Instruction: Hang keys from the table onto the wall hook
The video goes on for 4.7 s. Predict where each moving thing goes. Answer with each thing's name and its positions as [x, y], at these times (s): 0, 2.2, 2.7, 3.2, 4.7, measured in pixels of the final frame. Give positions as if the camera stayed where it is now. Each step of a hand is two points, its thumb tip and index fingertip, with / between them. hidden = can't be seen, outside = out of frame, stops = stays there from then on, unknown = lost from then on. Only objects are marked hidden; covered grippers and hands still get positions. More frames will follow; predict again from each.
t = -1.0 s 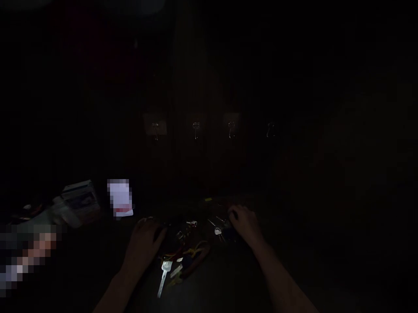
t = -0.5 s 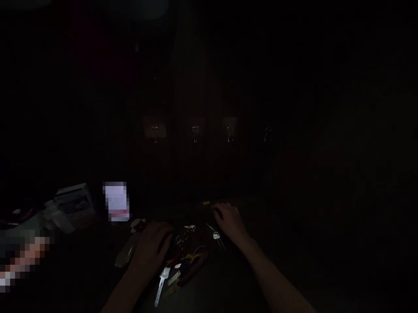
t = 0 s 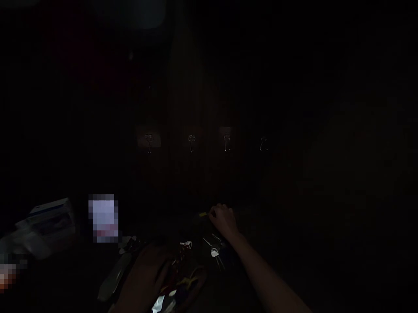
key with yellow tag: [204, 214] [224, 162] stops
right hand: [212, 213]/[211, 216] [231, 152]/[227, 155] [231, 175]/[226, 175] [230, 198]/[227, 197] [212, 207]/[212, 202]

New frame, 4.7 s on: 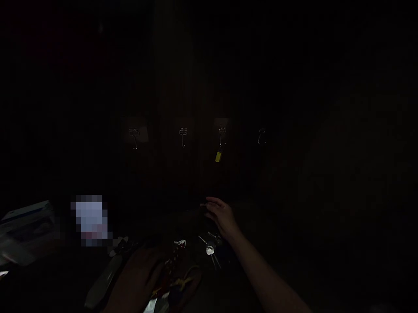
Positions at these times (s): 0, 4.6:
right hand: [207, 205]/[207, 200] [225, 183]/[223, 179]

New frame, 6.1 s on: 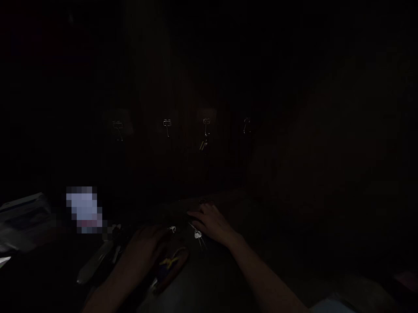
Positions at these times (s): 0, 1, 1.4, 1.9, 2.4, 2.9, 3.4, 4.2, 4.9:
small dark key on ring: hidden hidden [204, 205] [205, 205] [210, 201] [210, 197] [213, 152] [208, 142] [207, 143]
left hand: [161, 242]/[171, 229] [171, 234]/[173, 235] [171, 233]/[174, 234] [172, 233]/[174, 233] [172, 232]/[174, 234] [171, 232]/[175, 230] [172, 237]/[175, 228] unknown
right hand: [194, 224]/[188, 213] [202, 215]/[198, 215] [205, 199]/[206, 204] [211, 196]/[210, 197] [212, 193]/[212, 199] [210, 187]/[211, 193] [215, 143]/[213, 146] [211, 133]/[207, 136] [214, 173]/[212, 172]

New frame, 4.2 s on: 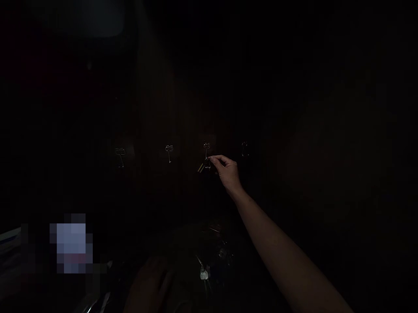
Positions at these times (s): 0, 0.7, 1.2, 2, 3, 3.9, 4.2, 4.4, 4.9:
dark keys on large ring: hidden hidden hidden [205, 233] [209, 229] [215, 171] [211, 164] [211, 165] [212, 168]
right hand: [212, 157]/[208, 160] [216, 198]/[214, 197] [208, 234]/[204, 234] [206, 232]/[207, 234] [212, 221]/[214, 226] [216, 163]/[217, 168] [211, 155]/[213, 160] [213, 159]/[212, 162] [215, 177]/[214, 173]

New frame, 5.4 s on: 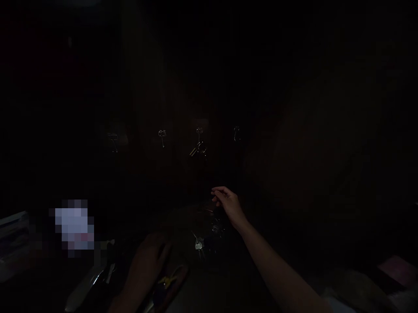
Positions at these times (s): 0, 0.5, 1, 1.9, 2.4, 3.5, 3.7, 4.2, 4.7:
silver keys with blue fob: [202, 245] [202, 245] [202, 245] [207, 237] stops
left hand: [169, 243]/[172, 244] [170, 243]/[171, 245] [170, 243]/[171, 244] [167, 241]/[170, 239] [160, 237]/[162, 227] [160, 238]/[164, 234] stops
right hand: [214, 190]/[212, 190] [219, 217]/[213, 215] [233, 214]/[227, 216] [212, 224]/[214, 229] [239, 199]/[234, 196] [239, 214]/[233, 211] [233, 214]/[228, 211] [225, 238]/[221, 238] [227, 249]/[223, 242]

